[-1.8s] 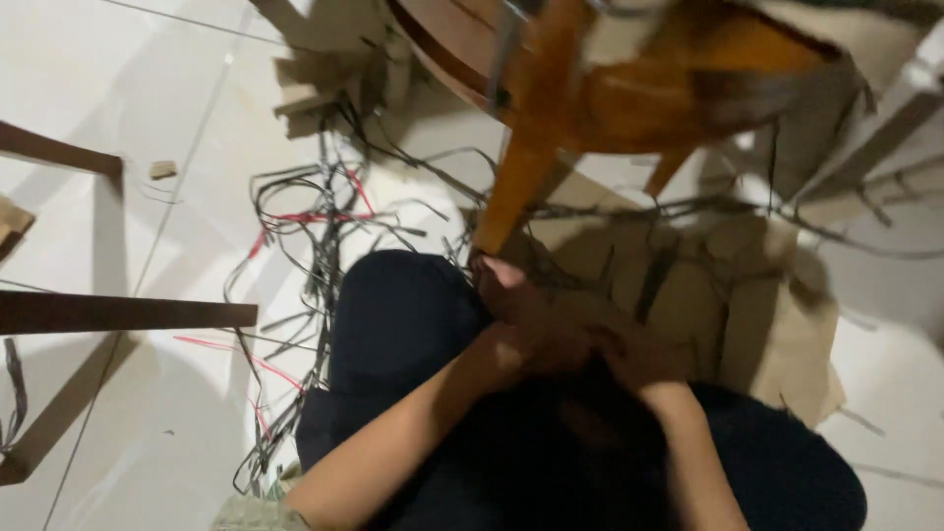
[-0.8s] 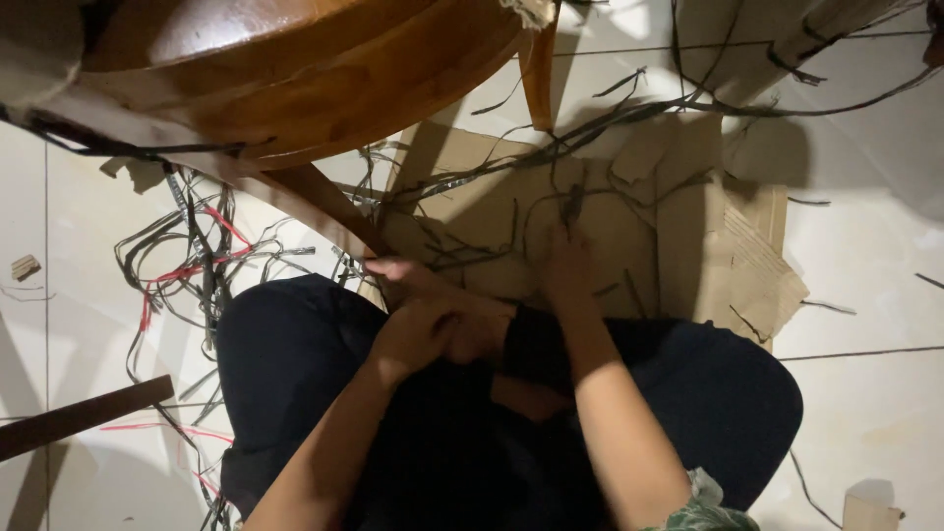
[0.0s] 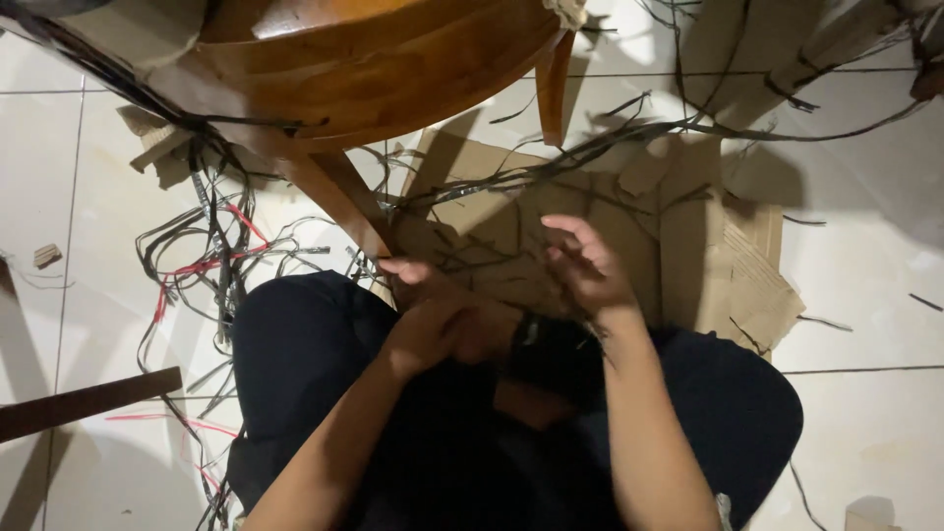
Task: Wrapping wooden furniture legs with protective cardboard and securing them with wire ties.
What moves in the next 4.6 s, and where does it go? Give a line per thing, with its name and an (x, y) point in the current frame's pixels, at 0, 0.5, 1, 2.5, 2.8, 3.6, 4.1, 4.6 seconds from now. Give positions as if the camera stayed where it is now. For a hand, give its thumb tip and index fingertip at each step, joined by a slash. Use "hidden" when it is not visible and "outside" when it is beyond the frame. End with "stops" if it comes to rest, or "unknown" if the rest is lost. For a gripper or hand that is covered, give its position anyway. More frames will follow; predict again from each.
short black plastic tie: (578, 302) (596, 327) (596, 311) hidden hidden hidden hidden hidden
left hand: (467, 324)/(470, 312) (515, 357)/(519, 321) (536, 343)/(534, 300) (363, 486)/(362, 481) outside outside outside outside
right hand: (551, 254)/(546, 221) (568, 264)/(549, 249) (613, 256)/(558, 248) (231, 460)/(219, 454) (241, 446)/(239, 439) outside/(225, 527) outside outside

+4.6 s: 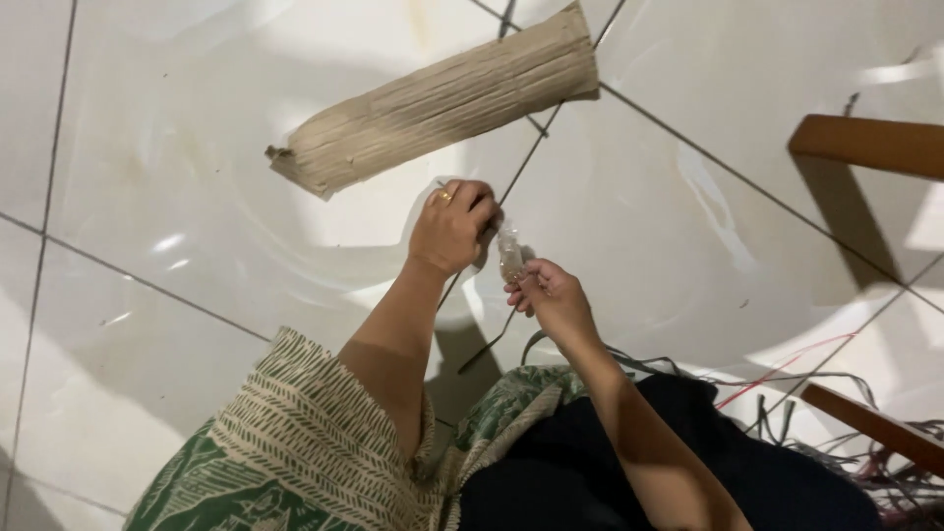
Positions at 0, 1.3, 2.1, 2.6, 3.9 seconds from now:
long corrugated cardboard strip: (438, 103) (446, 234) (447, 216) (683, 252) outside
crumpled clear plastic scrap: (510, 254) outside outside outside hidden
curved black plastic tie: (515, 302) (524, 352) (516, 333) (504, 338) outside
left hand: (488, 212)/(490, 212) (511, 315)/(515, 301) (499, 297)/(505, 280) (488, 299)/(493, 284) outside
right hand: (522, 277)/(514, 278) (539, 245)/(551, 183) (575, 227)/(577, 227) (776, 405)/(811, 375) unknown

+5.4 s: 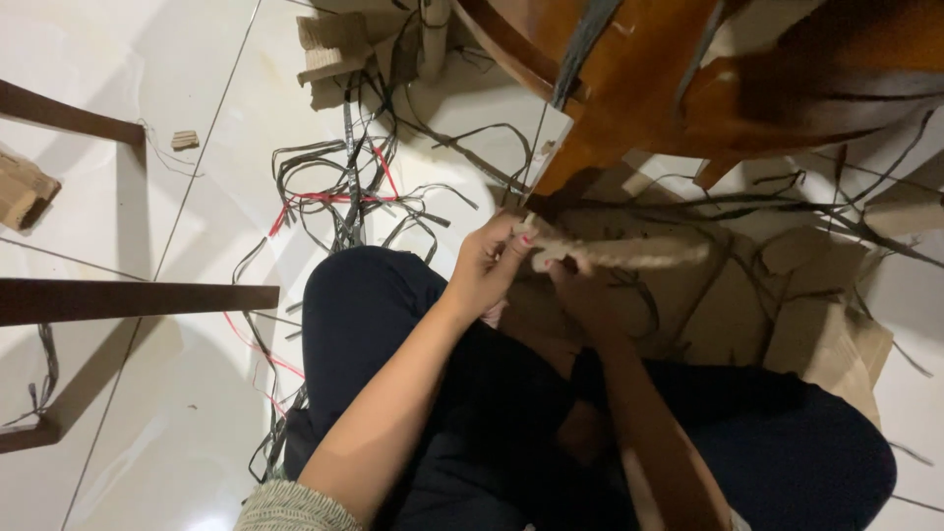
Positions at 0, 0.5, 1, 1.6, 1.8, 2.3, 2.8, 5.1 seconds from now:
long corrugated cardboard strip: (612, 252) (668, 163) (681, 257) (655, 205) (619, 235) (622, 227) (616, 259) (595, 345)
left hand: (534, 234)/(539, 241) (521, 296)/(511, 244) (540, 271)/(527, 235) (538, 272)/(535, 241) (534, 274)/(530, 250) (536, 278)/(530, 261) (525, 246)/(518, 203) (513, 316)/(522, 308)
right hand: (546, 267)/(564, 272) (545, 259)/(556, 257) (544, 246)/(553, 249) (562, 254)/(577, 245) (567, 255)/(579, 248) (552, 284)/(579, 281) (489, 320)/(494, 293) (608, 228)/(615, 233)

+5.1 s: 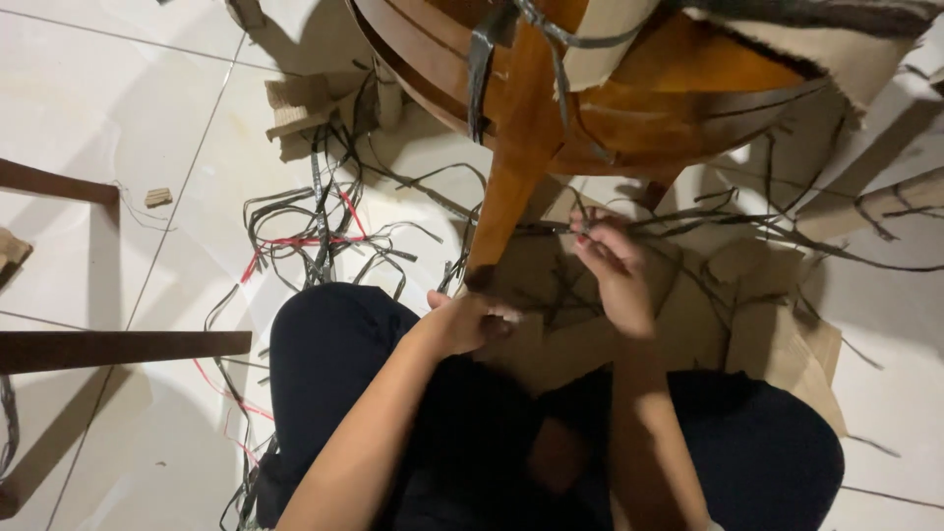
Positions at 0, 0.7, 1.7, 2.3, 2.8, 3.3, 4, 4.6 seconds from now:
long corrugated cardboard strip: (575, 351) (467, 221) (455, 166) (455, 166) (459, 165) (459, 160) (449, 166) (465, 164)
curved black plastic tie: (581, 218) hidden (580, 183) (595, 159) (536, 222) (515, 175) (459, 156) (417, 141)
left hand: (493, 328)/(503, 319) (481, 196)/(451, 98) (464, 144)/(434, 139) (468, 142)/(436, 138) (472, 147)/(442, 139) (482, 146)/(446, 131) (452, 127)/(466, 113) (474, 141)/(462, 119)
right hand: (571, 238)/(579, 241) (510, 216)/(532, 218) (581, 189)/(590, 164) (584, 176)/(588, 179) (539, 200)/(592, 174) (515, 170)/(524, 135) (504, 179)/(496, 151) (504, 168)/(504, 136)

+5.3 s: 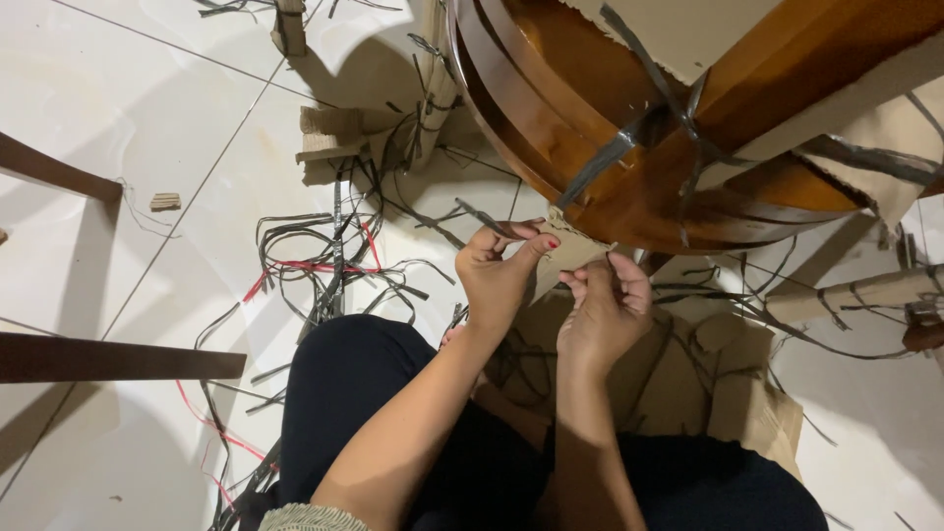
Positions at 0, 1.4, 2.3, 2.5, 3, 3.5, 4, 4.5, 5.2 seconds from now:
long corrugated cardboard strip: (568, 257) (593, 247) stops
curved black plastic tie: (501, 227) (566, 340) (569, 321) (571, 318) (592, 283) (566, 285) (578, 281) (576, 284) (571, 276)
left hand: (562, 242)/(537, 237) (593, 336)/(612, 301) (576, 279)/(585, 272) (579, 286)/(590, 272) (579, 272)/(588, 262) (576, 279)/(573, 281) (573, 279)/(573, 283) (578, 280)/(575, 284) (571, 272)/(561, 270)
right hand: (595, 262)/(613, 253) (559, 304)/(558, 310) (555, 312)/(607, 303) (550, 312)/(588, 296) (647, 322)/(651, 316) (587, 271)/(594, 271) (582, 284)/(607, 258) (593, 288)/(594, 282) (607, 305)/(599, 282)

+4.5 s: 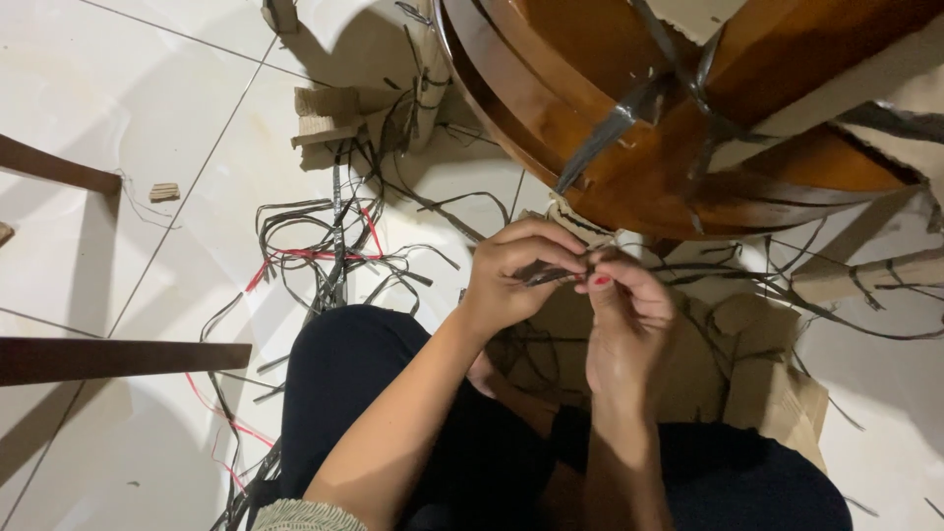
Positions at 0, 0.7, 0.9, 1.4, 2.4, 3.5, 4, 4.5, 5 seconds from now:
curved black plastic tie: (578, 268) (573, 260) (574, 255) (584, 251) (596, 262) (586, 259) (606, 266) (621, 274) (592, 274)
left hand: (581, 265)/(577, 269) (573, 256)/(562, 254) (566, 250)/(555, 253) (556, 248)/(546, 252) (532, 224)/(530, 237) (578, 257)/(565, 249) (604, 263)/(600, 265) (611, 272)/(619, 271) (605, 277)/(606, 273)
right hand: (597, 272)/(598, 265) (612, 290)/(603, 265) (609, 288)/(598, 273) (622, 240)/(608, 245) (670, 312)/(657, 325) (601, 260)/(643, 312) (612, 261)/(655, 323) (560, 316)/(603, 356) (604, 277)/(617, 272)

